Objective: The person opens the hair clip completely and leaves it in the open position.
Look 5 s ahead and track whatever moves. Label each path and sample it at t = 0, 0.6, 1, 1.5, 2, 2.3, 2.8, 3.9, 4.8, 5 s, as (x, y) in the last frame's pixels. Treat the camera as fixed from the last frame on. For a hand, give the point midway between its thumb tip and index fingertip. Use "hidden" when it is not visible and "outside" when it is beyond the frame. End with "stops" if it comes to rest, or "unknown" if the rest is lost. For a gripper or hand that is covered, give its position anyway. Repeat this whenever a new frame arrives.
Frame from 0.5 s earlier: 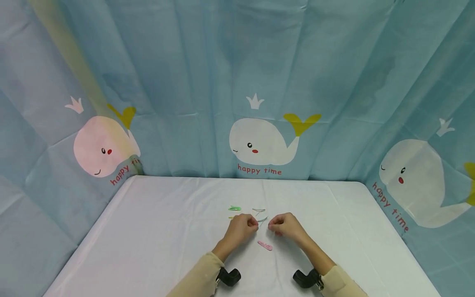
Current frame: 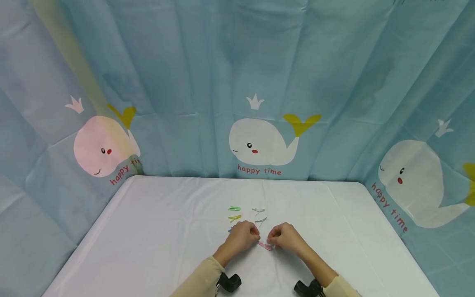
pink hair clip: (265, 246) (265, 246) (265, 246) (265, 243) (264, 234) (262, 229) (257, 222) stops
left hand: (254, 240) (254, 245) (255, 246) (256, 243) (255, 236) (253, 231) (248, 223) stops
right hand: (264, 244) (266, 253) (266, 252) (266, 249) (264, 240) (262, 233) (257, 226) (257, 221) stops

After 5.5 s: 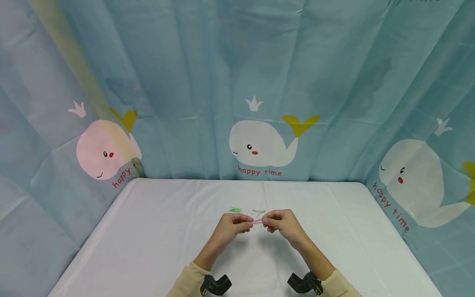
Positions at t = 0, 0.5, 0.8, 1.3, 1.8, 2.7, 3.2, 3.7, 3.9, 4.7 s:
pink hair clip: (258, 222) (258, 223) (257, 225) (256, 221) (256, 221) (261, 223) (264, 225) (266, 226) (266, 227) (265, 231)
left hand: (249, 224) (248, 225) (248, 226) (246, 222) (248, 223) (253, 227) (256, 230) (256, 230) (256, 231) (255, 235)
right hand: (258, 222) (257, 225) (257, 226) (256, 223) (256, 222) (261, 222) (264, 225) (266, 226) (265, 227) (265, 233)

